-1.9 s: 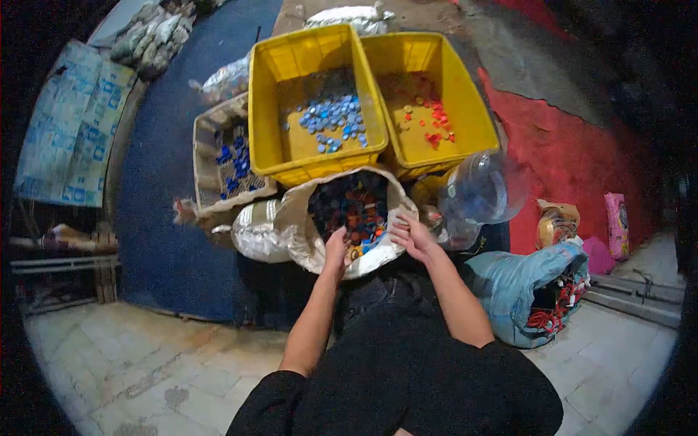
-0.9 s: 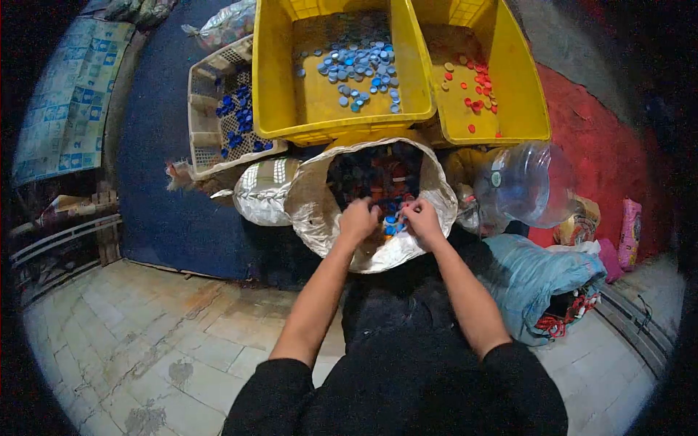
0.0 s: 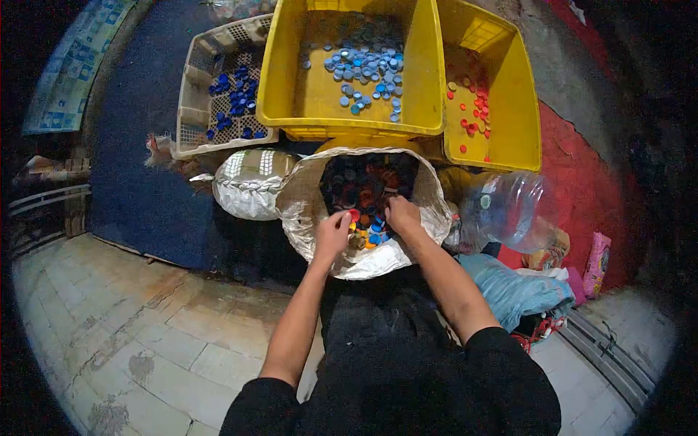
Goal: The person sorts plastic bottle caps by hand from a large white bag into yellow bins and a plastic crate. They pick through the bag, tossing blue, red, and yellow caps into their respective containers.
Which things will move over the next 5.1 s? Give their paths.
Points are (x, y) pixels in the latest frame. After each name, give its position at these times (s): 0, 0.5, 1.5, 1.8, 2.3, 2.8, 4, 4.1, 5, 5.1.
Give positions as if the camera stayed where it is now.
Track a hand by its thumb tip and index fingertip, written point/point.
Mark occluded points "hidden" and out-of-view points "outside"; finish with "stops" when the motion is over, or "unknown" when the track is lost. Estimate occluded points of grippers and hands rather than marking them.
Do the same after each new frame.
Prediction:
handful of red caps: (352, 215) (347, 234) (332, 259) (345, 264) (371, 246) hidden hidden hidden hidden hidden
handful of red caps: (398, 219) (395, 219) (386, 224) (384, 226) (412, 251) hidden hidden hidden hidden hidden
left hand: (349, 213)/(349, 211) (337, 233)/(344, 226) (324, 247)/(333, 247) (335, 251)/(345, 252) (366, 232)/(378, 234) (483, 139)/(493, 137) (348, 242)/(350, 238) (353, 230)/(353, 226) (343, 181)/(332, 175) (338, 188)/(328, 182)
right hand: (387, 211)/(392, 206) (402, 206)/(396, 201) (376, 212)/(380, 208) (385, 220)/(381, 221) (421, 233)/(406, 238) (542, 214)/(515, 192) (377, 230)/(376, 225) (379, 232)/(377, 228) (353, 178)/(352, 166) (350, 178)/(349, 168)

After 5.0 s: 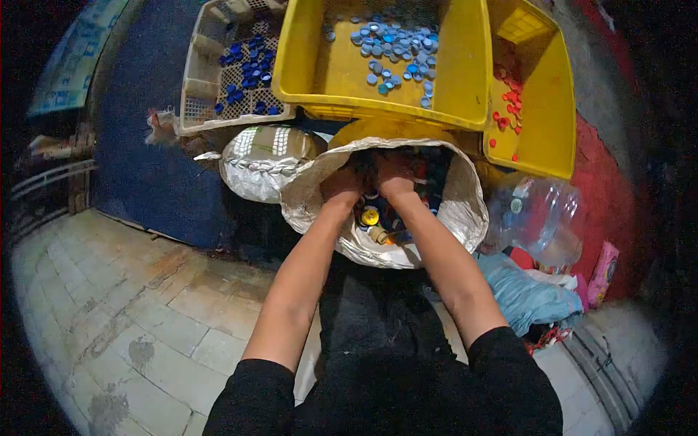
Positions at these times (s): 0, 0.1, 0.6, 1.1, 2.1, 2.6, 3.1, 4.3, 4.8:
handful of light blue caps: hidden hidden (406, 210) (407, 195) hidden hidden (425, 203) hidden (387, 230)
handful of light blue caps: hidden hidden hidden hidden hidden (372, 197) hidden (394, 249) (314, 184)
left hand: (369, 170)/(356, 161) (362, 177)/(350, 168) (378, 166)/(365, 156) (375, 173)/(370, 164) (385, 169)/(378, 164) (381, 202)/(371, 202) (374, 213)/(380, 207) (403, 258)/(391, 238) (319, 163)/(325, 172)
right hand: (379, 167)/(379, 153) (376, 166)/(375, 154) (402, 214)/(411, 203) (403, 198)/(412, 189) (394, 175)/(396, 148) (395, 175)/(398, 148) (426, 202)/(421, 206) (401, 259)/(405, 241) (392, 216)/(390, 218)

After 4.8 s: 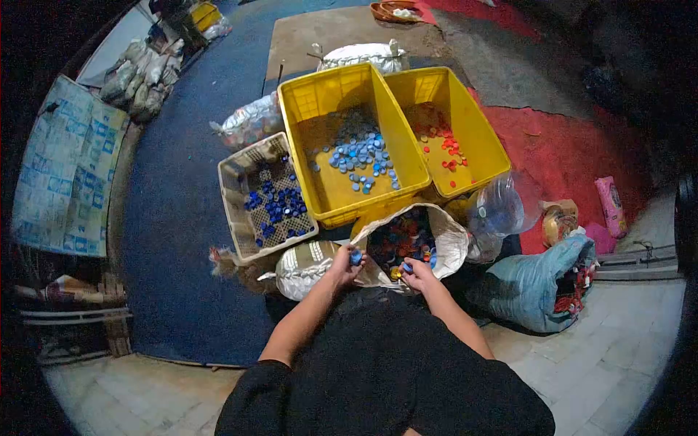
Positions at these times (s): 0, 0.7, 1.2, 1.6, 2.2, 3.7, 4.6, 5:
handful of red caps: hidden hidden hidden hidden (401, 269) hidden (377, 256) (366, 266)
left hand: (353, 245)/(359, 248) (338, 245)/(344, 241) (363, 278)/(364, 274) (390, 260)/(389, 259) (401, 262)/(405, 265) (390, 251)/(389, 248) (378, 256)/(376, 261) (367, 265)/(364, 267)
right hand: (406, 257)/(405, 259) (415, 266)/(419, 263) (401, 256)/(401, 260) (404, 254)/(407, 256) (403, 277)/(407, 273) (407, 243)/(408, 245) (396, 260)/(397, 259) (400, 248)/(400, 251)

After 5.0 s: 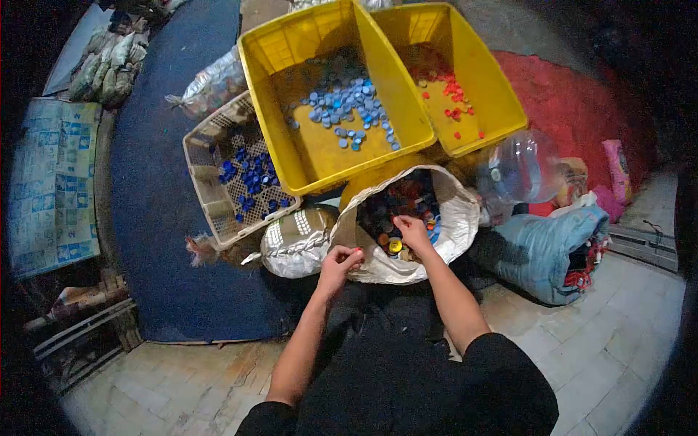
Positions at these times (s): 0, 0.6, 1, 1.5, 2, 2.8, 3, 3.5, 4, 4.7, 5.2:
handful of red caps: (395, 220) (414, 266) hidden hidden hidden hidden hidden hidden hidden hidden hidden
handful of blue caps: hidden hidden hidden hidden hidden (451, 230) (447, 212) hidden hidden hidden (452, 222)
left hand: (358, 253)/(356, 254) (385, 247)/(388, 259) (455, 126)/(447, 118) (383, 231)/(388, 231) (385, 267)/(381, 263) (409, 206)/(405, 204) (402, 206)/(398, 202) (391, 234)/(386, 224) (382, 228)/(380, 218) (422, 216)/(414, 216) (423, 211)/(415, 217)
right hand: (399, 221)/(398, 224) (413, 249)/(409, 252) (530, 177)/(515, 162) (432, 233)/(429, 231) (436, 201)/(436, 196) (453, 232)/(450, 228) (449, 211)/(444, 210) (422, 185)/(425, 177) (431, 187)/(432, 184) (427, 187)/(431, 185) (453, 212)/(454, 217)

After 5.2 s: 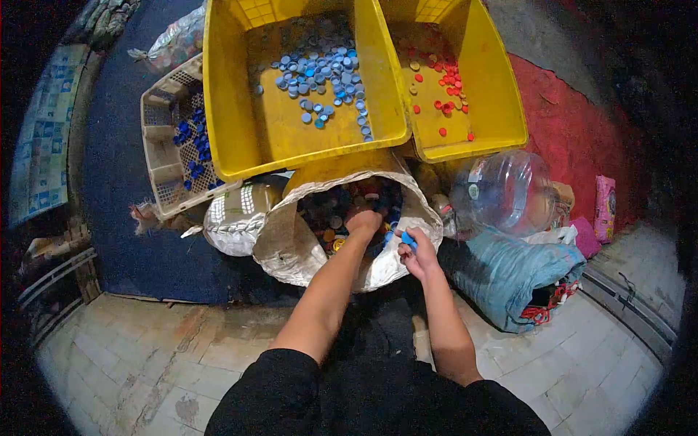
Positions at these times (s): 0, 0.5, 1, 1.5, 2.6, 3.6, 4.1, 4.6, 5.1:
handful of blue caps: (407, 239) (391, 225) (387, 239) (382, 260) (336, 279) hidden hidden hidden hidden
handful of blue caps: hidden hidden (328, 230) (310, 261) (300, 264) hidden hidden hidden hidden
left hand: (379, 214)/(369, 218) (358, 218)/(350, 222) (324, 232)/(328, 235) (306, 245)/(314, 259) (294, 250)/(309, 252) (257, 251)/(276, 238) (301, 279)/(310, 261) (304, 276)/(305, 264) (305, 274)/(302, 261)
right hand: (410, 228)/(410, 234) (387, 221)/(387, 218) (376, 216)/(382, 212) (394, 250)/(378, 248) (346, 274)/(338, 267) (337, 262)/(343, 250) (311, 286)/(315, 270) (331, 253)/(333, 244) (333, 252)/(337, 239)

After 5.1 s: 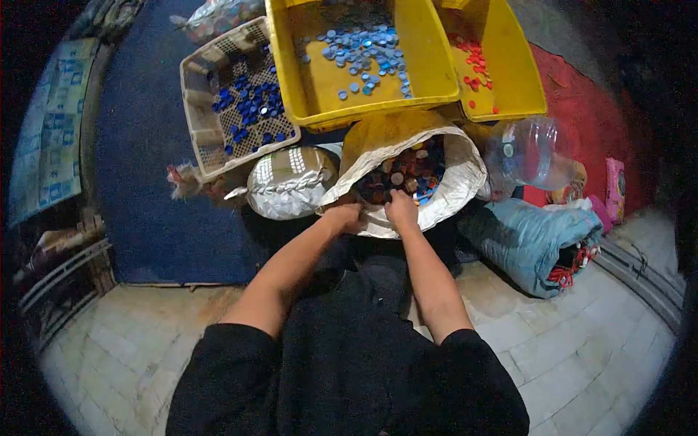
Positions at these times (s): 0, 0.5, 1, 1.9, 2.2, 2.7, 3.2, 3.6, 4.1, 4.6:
handful of pale blue caps: hidden hidden hidden hidden hidden hidden (364, 196) (367, 197) (380, 185) (391, 174)
handful of pale blue caps: hidden hidden hidden hidden (381, 184) (393, 187) (408, 191) (423, 196) (453, 221) (454, 224)
left hand: (364, 224)/(358, 213) (365, 225)/(360, 212) (343, 143)/(348, 150) (359, 198)/(356, 194) (355, 208)/(355, 199) (362, 202)/(351, 206) (362, 195)/(358, 193) (365, 189)/(372, 186) (378, 169)/(373, 160) (391, 171)/(392, 171)
right hand: (390, 203)/(393, 191) (383, 203)/(388, 199) (389, 198)/(390, 195) (376, 192)/(380, 189) (380, 189)/(386, 185) (364, 177)/(368, 174) (375, 170)/(379, 169) (428, 190)/(417, 187) (472, 205)/(456, 207) (474, 206)/(453, 204)

